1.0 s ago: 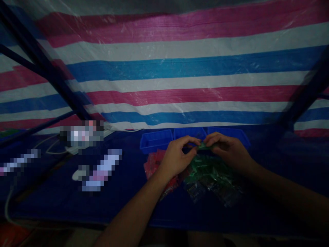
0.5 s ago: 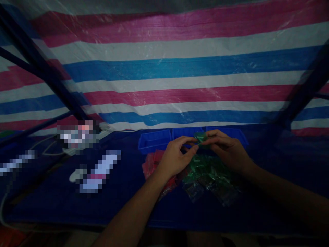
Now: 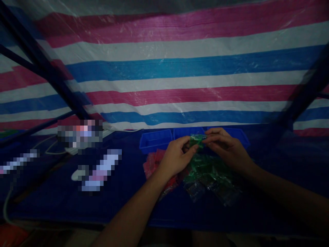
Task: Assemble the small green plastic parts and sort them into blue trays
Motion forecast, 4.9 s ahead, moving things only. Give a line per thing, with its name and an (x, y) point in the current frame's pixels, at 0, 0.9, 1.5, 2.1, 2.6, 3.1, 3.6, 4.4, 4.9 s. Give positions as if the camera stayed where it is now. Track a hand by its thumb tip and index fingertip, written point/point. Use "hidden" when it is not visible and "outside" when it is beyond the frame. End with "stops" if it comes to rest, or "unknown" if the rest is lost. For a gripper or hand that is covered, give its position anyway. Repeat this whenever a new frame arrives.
small green plastic bag: (196, 141) (220, 115) hidden hidden hidden hidden hidden hidden hidden
small green plastic bag: hidden hidden (192, 145) (200, 140) (200, 136) (199, 140) (201, 142) (195, 144) (198, 141)
left hand: (198, 147)/(198, 150) (209, 165)/(209, 156) (199, 149)/(201, 134) (198, 143)/(199, 133) (204, 148)/(201, 140) (200, 148)/(199, 151) (194, 144)/(200, 142) (202, 148)/(202, 149) (199, 145)/(202, 145)
right hand: (208, 144)/(204, 144) (218, 132)/(220, 118) (203, 150)/(201, 139) (208, 143)/(205, 139) (212, 142)/(205, 143) (207, 144)/(207, 133) (207, 146)/(208, 144) (207, 146)/(203, 146) (205, 145)/(205, 138)

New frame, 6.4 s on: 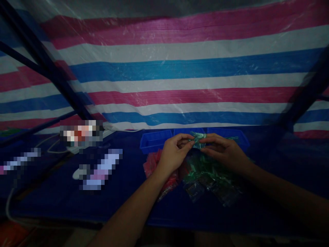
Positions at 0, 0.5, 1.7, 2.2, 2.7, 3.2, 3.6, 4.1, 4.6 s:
small green plastic bag: hidden hidden hidden hidden (205, 144) (204, 143) (206, 143) (198, 141) (197, 142)
left hand: (195, 143)/(194, 140) (197, 145)/(200, 146) (202, 155)/(206, 157) (204, 161)/(208, 158) (200, 147)/(201, 143) (200, 151)/(198, 141) (201, 150)/(199, 141) (203, 149)/(201, 143) (200, 147)/(198, 143)
right hand: (203, 152)/(200, 144) (206, 146)/(203, 141) (209, 145)/(206, 144) (207, 147)/(203, 146) (204, 150)/(202, 139) (203, 149)/(203, 139) (205, 147)/(205, 139) (207, 145)/(205, 139) (205, 146)/(206, 143)

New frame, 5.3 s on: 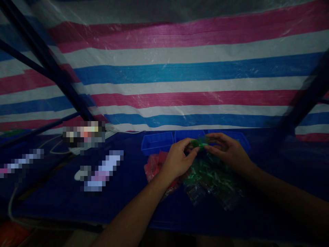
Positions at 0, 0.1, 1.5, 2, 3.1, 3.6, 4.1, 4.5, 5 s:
small green plastic bag: (200, 143) (201, 143) (204, 142) (189, 134) (216, 137) (216, 140) hidden hidden hidden
left hand: (199, 149)/(200, 147) (201, 150)/(201, 147) (207, 153)/(204, 140) (188, 139)/(184, 133) (185, 148)/(186, 142) (180, 143)/(182, 140) (182, 144)/(184, 142) (182, 146)/(185, 142) (182, 147)/(187, 144)
right hand: (207, 148)/(208, 140) (206, 150)/(206, 143) (206, 150)/(207, 142) (207, 146)/(206, 143) (220, 134)/(222, 134) (219, 135)/(221, 135) (213, 140)/(216, 140) (214, 140)/(219, 145) (209, 146)/(203, 141)

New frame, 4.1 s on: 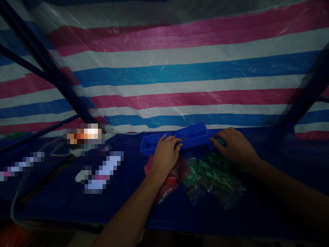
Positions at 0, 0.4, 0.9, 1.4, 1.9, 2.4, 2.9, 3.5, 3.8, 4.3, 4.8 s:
small clear plastic bag: hidden hidden hidden hidden hidden hidden hidden (197, 161) (199, 149) stops
left hand: (181, 145)/(183, 142) (182, 146)/(184, 143) (182, 147)/(186, 144) (184, 148)/(186, 144) (185, 148)/(185, 144) (185, 148)/(185, 144) (185, 148)/(186, 144) (188, 147)/(188, 142) (196, 150)/(196, 143) stops
right hand: (212, 140)/(215, 140) (213, 140)/(218, 145) (208, 146)/(202, 141) (202, 158)/(195, 148) (201, 170)/(192, 166) (201, 169)/(191, 159) (202, 164)/(193, 164) (199, 162)/(196, 163) (203, 150)/(198, 147) (203, 150)/(206, 142) (202, 151)/(203, 144)

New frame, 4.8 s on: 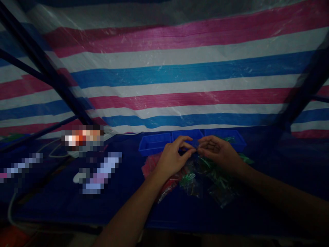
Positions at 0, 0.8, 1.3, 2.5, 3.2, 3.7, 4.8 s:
small clear plastic bag: (196, 147) (197, 150) (193, 149) (199, 146) (195, 149) (189, 149) (197, 148)
left hand: (194, 150)/(194, 141) (197, 153)/(199, 153) (190, 150)/(199, 147) (197, 154)/(199, 141) (192, 151)/(197, 152) (186, 146)/(191, 146) (198, 154)/(199, 146)
right hand: (199, 150)/(200, 144) (201, 150)/(200, 138) (200, 156)/(196, 153) (202, 149)/(204, 143) (202, 152)/(196, 150) (197, 167)/(189, 159) (203, 148)/(204, 145)

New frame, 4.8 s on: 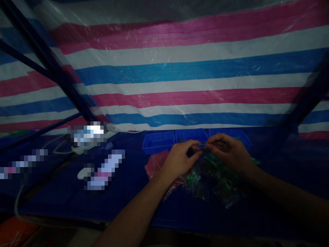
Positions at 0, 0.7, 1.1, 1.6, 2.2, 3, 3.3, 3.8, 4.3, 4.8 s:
left hand: (202, 153)/(204, 145) (198, 152)/(201, 143) (202, 152)/(197, 143) (200, 157)/(203, 147) (201, 149)/(204, 147) (200, 149)/(201, 143) (201, 152)/(202, 143) (198, 159)/(200, 148) (198, 158)/(199, 146) (199, 155)/(198, 145)
right hand: (208, 147)/(209, 144) (203, 154)/(202, 145) (203, 154)/(202, 145) (206, 160)/(203, 148) (204, 150)/(205, 145) (205, 148)/(203, 144) (204, 151)/(204, 144) (203, 154)/(202, 146) (204, 151)/(204, 144) (204, 150)/(204, 142)

